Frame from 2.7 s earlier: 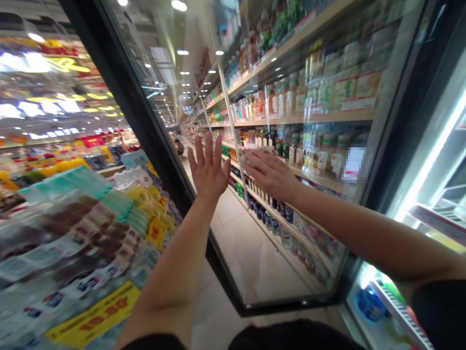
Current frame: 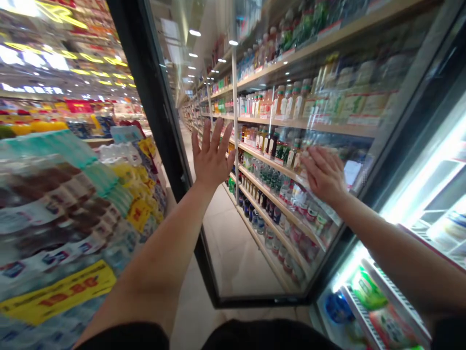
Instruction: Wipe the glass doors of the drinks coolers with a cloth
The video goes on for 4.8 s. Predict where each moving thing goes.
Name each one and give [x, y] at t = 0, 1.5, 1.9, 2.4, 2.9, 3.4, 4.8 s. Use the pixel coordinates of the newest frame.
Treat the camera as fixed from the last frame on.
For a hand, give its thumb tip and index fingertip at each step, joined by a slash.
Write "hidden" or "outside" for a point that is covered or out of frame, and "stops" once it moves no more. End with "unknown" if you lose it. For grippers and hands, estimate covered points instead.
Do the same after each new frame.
small pale cleaning cloth: [312, 159] [297, 170] [283, 171] [275, 162] [254, 180] [240, 189] [296, 90]
right hand: [309, 171]/[301, 155] [292, 188]/[284, 174] [279, 188]/[269, 175] [270, 181]/[266, 163] [255, 189]/[243, 177] [241, 191]/[228, 183] [284, 115]/[284, 87]

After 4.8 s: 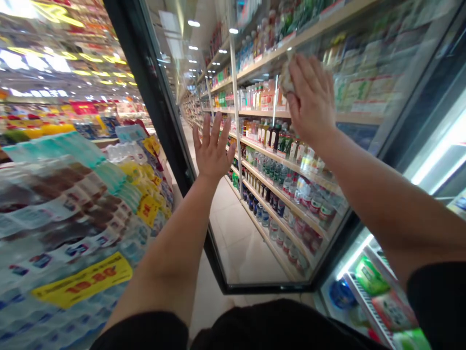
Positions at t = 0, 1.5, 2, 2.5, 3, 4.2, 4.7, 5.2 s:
small pale cleaning cloth: [295, 78] [341, 174] [324, 170] [294, 155] [272, 139] [247, 176] [247, 144] [241, 154]
left hand: [237, 144]/[231, 119] [237, 144]/[230, 120] [236, 144]/[230, 120] [234, 144]/[230, 120] [236, 142]/[230, 120] [226, 178]/[219, 161] stops
right hand: [284, 105]/[283, 76] [337, 176]/[333, 163] [318, 184]/[311, 174] [291, 170]/[283, 155] [271, 151]/[259, 136] [247, 190]/[236, 181] [246, 161]/[235, 145] [245, 163]/[231, 147]

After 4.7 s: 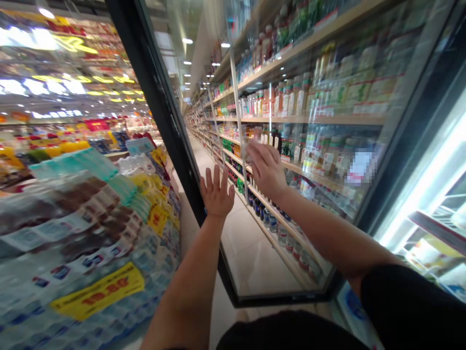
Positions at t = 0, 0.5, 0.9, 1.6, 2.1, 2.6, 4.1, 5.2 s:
small pale cleaning cloth: [253, 152] [248, 161] [279, 167] [327, 165] [346, 187] [282, 184] [248, 170] [283, 138]
right hand: [252, 168]/[241, 153] [252, 169]/[238, 155] [278, 180]/[268, 166] [326, 175]/[320, 163] [336, 191]/[338, 180] [282, 196]/[274, 186] [250, 176]/[241, 161] [282, 154]/[274, 136]

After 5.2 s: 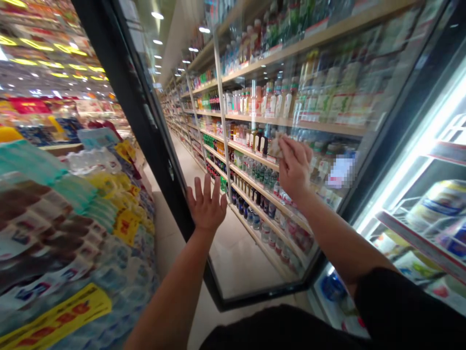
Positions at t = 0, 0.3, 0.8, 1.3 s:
small pale cleaning cloth: [282, 148] [281, 179] [327, 173] [349, 184]
right hand: [280, 163]/[275, 145] [284, 182]/[275, 170] [322, 180]/[319, 168] [340, 191]/[342, 181]

